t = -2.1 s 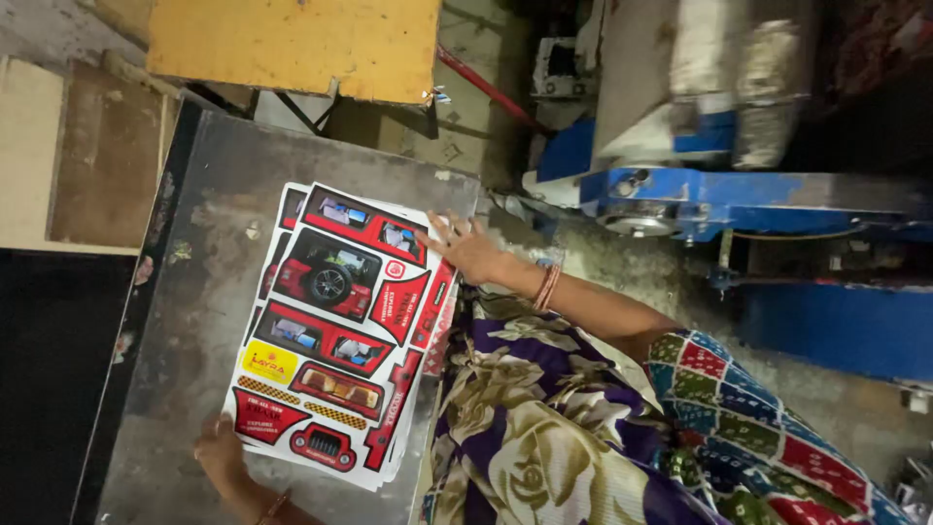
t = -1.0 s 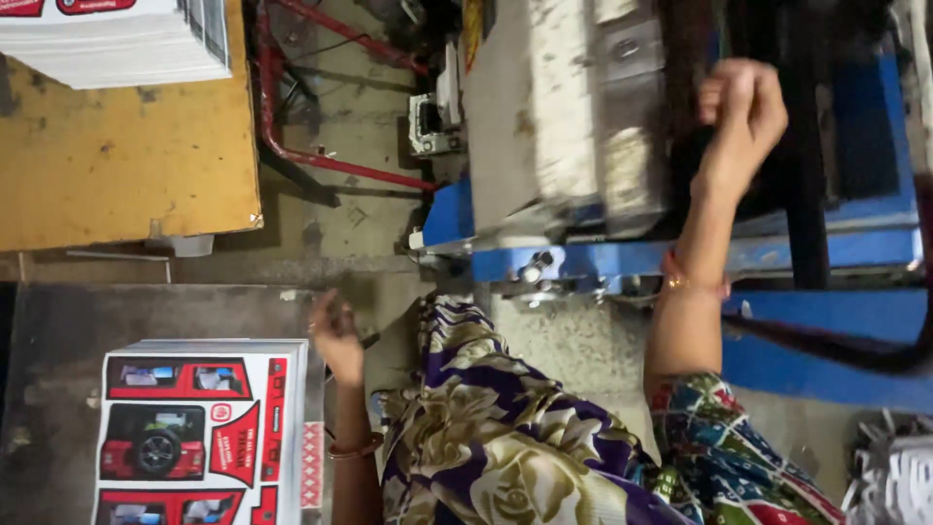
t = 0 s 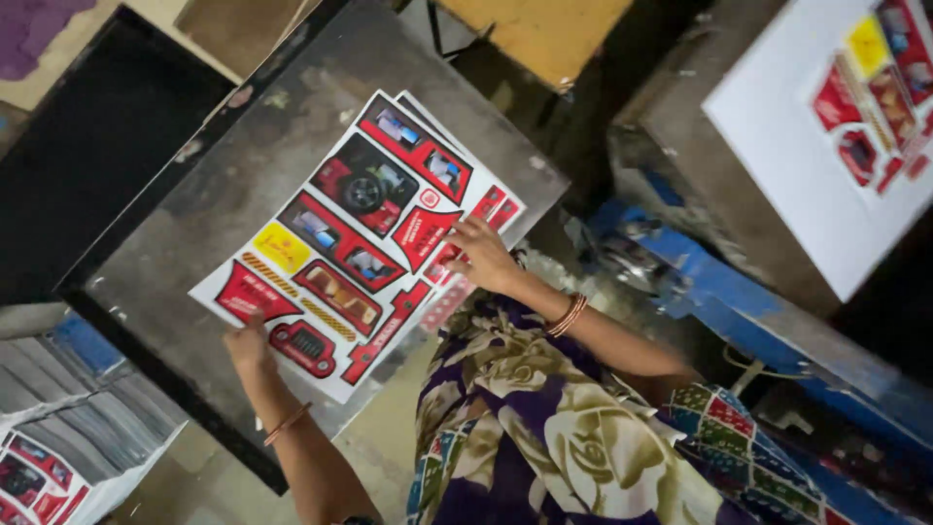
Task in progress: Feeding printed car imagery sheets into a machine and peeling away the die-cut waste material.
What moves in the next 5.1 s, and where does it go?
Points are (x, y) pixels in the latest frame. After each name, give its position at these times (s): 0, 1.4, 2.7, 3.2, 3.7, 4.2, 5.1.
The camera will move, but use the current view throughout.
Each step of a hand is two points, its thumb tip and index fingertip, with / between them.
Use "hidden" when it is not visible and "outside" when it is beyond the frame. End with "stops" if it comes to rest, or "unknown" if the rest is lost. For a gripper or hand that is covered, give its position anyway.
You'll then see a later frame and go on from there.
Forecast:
red car sticker sheet: (354, 248) (388, 231) hidden hidden hidden hidden hidden
red car sticker sheet: (883, 88) hidden (379, 256) (389, 237) (380, 221) (380, 221) hidden
red car sticker sheet: hidden hidden (924, 197) outside outside outside (376, 233)
left hand: (255, 307)/(254, 312) (559, 188)/(564, 164) (250, 305)/(226, 303) (253, 254)/(247, 248) (524, 184)/(518, 164) (628, 201)/(634, 186) (266, 295)/(257, 292)
right hand: (448, 268)/(446, 238) outside (504, 254)/(503, 189) (522, 235)/(531, 185) (766, 258)/(761, 257) (883, 153)/outside (467, 249)/(477, 211)

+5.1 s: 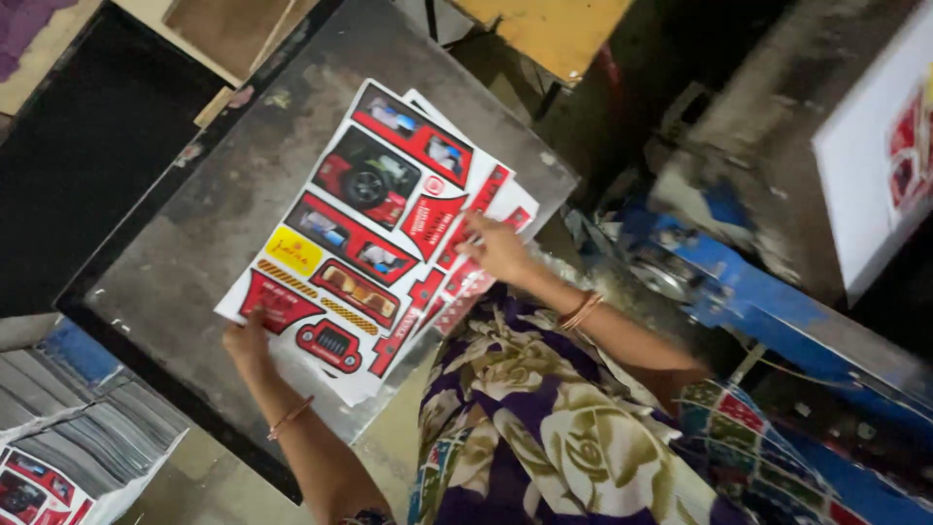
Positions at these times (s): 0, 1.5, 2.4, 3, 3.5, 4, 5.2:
red car sticker sheet: (367, 238) (396, 212) hidden hidden hidden hidden hidden
red car sticker sheet: (913, 139) (913, 139) (370, 266) (392, 255) (384, 232) (384, 232) hidden
red car sticker sheet: hidden hidden (932, 108) (932, 108) (932, 108) (932, 108) (386, 261)
left hand: (260, 304)/(250, 302) (575, 194)/(579, 178) (266, 326)/(254, 321) (255, 279)/(255, 281) (489, 194)/(482, 176) (645, 171)/(641, 158) (260, 296)/(248, 287)
right hand: (458, 251)/(466, 213) outside (475, 290)/(465, 248) (523, 245)/(524, 190) (675, 256)/(673, 251) outside (528, 254)/(519, 190)

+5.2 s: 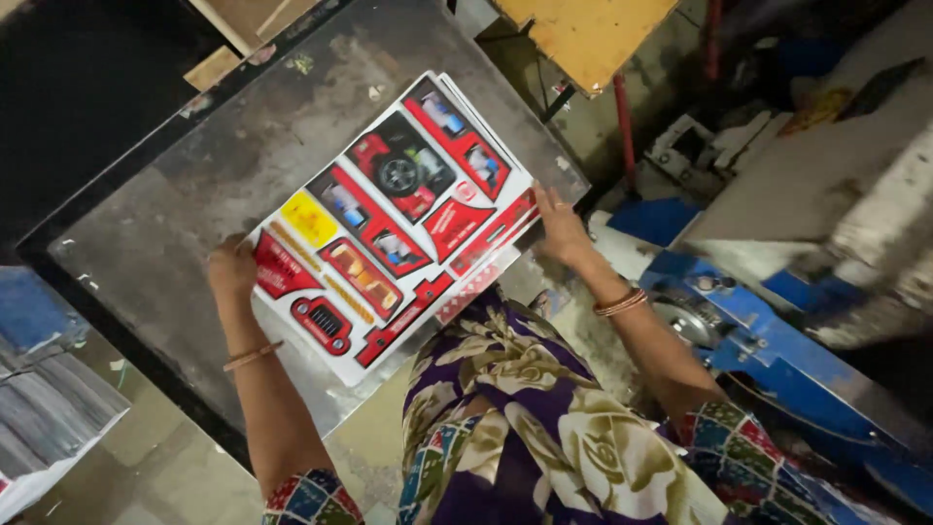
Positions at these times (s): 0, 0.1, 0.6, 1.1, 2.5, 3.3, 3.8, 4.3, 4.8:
red car sticker sheet: (391, 226) (391, 225) (396, 204) (396, 204) hidden hidden hidden hidden hidden
red car sticker sheet: hidden hidden hidden hidden (372, 240) (379, 219) (379, 219) (379, 219) hidden
red car sticker sheet: hidden hidden hidden hidden hidden hidden outside (614, 153) (372, 279)
left hand: (241, 241)/(230, 230) (247, 230)/(243, 223) (320, 194)/(287, 194) (538, 176)/(537, 155) (232, 251)/(216, 240) (484, 196)/(477, 175) (611, 221)/(616, 202) (469, 193)/(453, 192) (236, 316)/(226, 318)
right hand: (534, 245)/(538, 180) (527, 235)/(542, 182) (570, 249)/(581, 226) outside (511, 248)/(520, 184) (635, 278)/(636, 275) outside (612, 245)/(616, 218) (480, 300)/(487, 256)

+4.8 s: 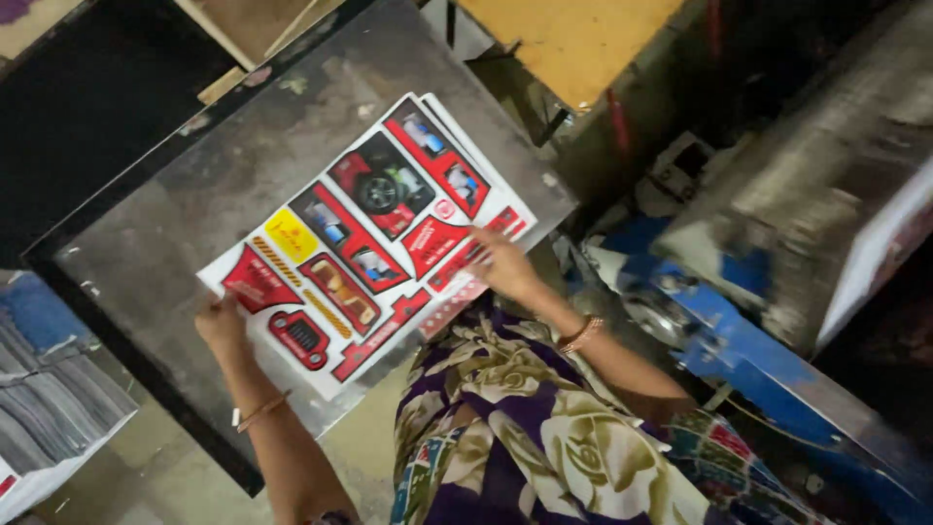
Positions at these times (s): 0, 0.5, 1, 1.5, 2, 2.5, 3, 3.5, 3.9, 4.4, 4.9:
red car sticker sheet: (364, 245) (374, 235) (382, 208) (382, 208) (382, 208) hidden hidden hidden hidden hidden hidden
red car sticker sheet: hidden hidden hidden outside (535, 162) (356, 253) (371, 250) (356, 232) (356, 232) (356, 232) hidden
red car sticker sheet: hidden hidden hidden hidden outside outside outside outside outside (637, 157) (328, 290)
left hand: (235, 290)/(226, 292) (234, 233)/(233, 235) (496, 203)/(493, 180) (627, 222)/(629, 206) (402, 197)/(392, 207) (215, 286)/(190, 278) (228, 243)/(228, 237) (531, 222)/(531, 196) (594, 230)/(592, 212) (467, 213)/(459, 207) (213, 311)/(207, 311)
right hand: (471, 265)/(477, 222) (511, 238)/(524, 190) (663, 275)/(659, 273) (915, 231)/(925, 241) (573, 232)/(577, 209) (481, 263)/(484, 204) (507, 255)/(514, 208) (752, 295)/(746, 294) outside (565, 249)/(576, 215) (452, 299)/(449, 254)

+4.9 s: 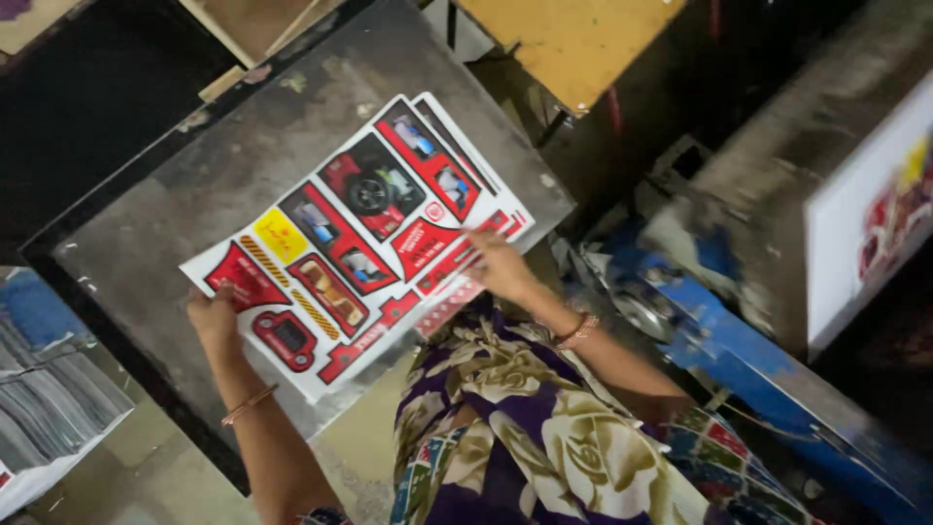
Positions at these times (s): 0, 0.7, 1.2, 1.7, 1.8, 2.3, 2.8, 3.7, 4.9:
red car sticker sheet: (350, 248) (360, 230) (548, 240) (548, 240) (548, 240) hidden hidden hidden hidden
red car sticker sheet: (897, 211) hidden hidden (909, 206) (795, 184) (346, 259) (369, 242) (353, 217) hidden
red car sticker sheet: hidden hidden hidden (907, 129) (907, 129) (907, 129) hidden hidden (337, 265)
left hand: (229, 281)/(222, 282) (251, 210)/(236, 206) (557, 194)/(562, 175) (642, 240)/(645, 222) (613, 222)/(614, 206) (237, 288)/(225, 285) (234, 250)/(227, 240) (505, 175)/(498, 152) (211, 302)/(202, 297)
right hand: (468, 269)/(466, 224) (517, 247)/(534, 205) outside (731, 219)/(770, 212) (640, 239)/(660, 214) (454, 268)/(452, 239) (510, 247)/(521, 193) outside (438, 297)/(437, 252)

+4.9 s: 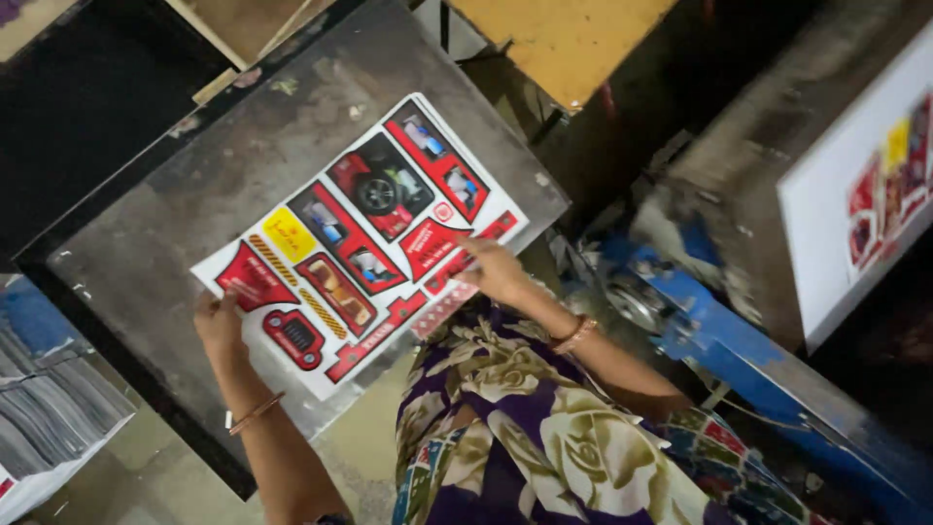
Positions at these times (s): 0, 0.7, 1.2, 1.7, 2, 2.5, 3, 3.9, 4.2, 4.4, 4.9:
red car sticker sheet: (362, 245) (371, 241) (349, 218) (349, 218) (349, 218) hidden hidden hidden hidden hidden hidden
red car sticker sheet: (892, 182) hidden hidden (904, 169) (593, 156) (352, 249) (359, 237) (455, 195) (455, 195) (455, 195) hidden
red car sticker sheet: hidden hidden hidden (906, 108) (906, 108) (906, 108) hidden hidden (803, 188) (667, 160) (359, 252)
left hand: (235, 287)/(226, 283) (249, 229)/(237, 222) (541, 194)/(539, 169) (636, 220)/(635, 199) (449, 188)/(445, 193) (222, 290)/(204, 286) (219, 243)/(219, 242) (586, 201)/(588, 182) (647, 209)/(650, 195) (541, 191)/(541, 188) (243, 292)/(236, 290)
right hand: (461, 274)/(459, 230) (522, 243)/(536, 207) outside/(894, 314) (751, 195)/(801, 191) (563, 224)/(573, 191) (450, 271)/(447, 221) (497, 244)/(506, 190) outside (759, 192)/(794, 189) (599, 227)/(621, 191) (457, 275)/(459, 231)

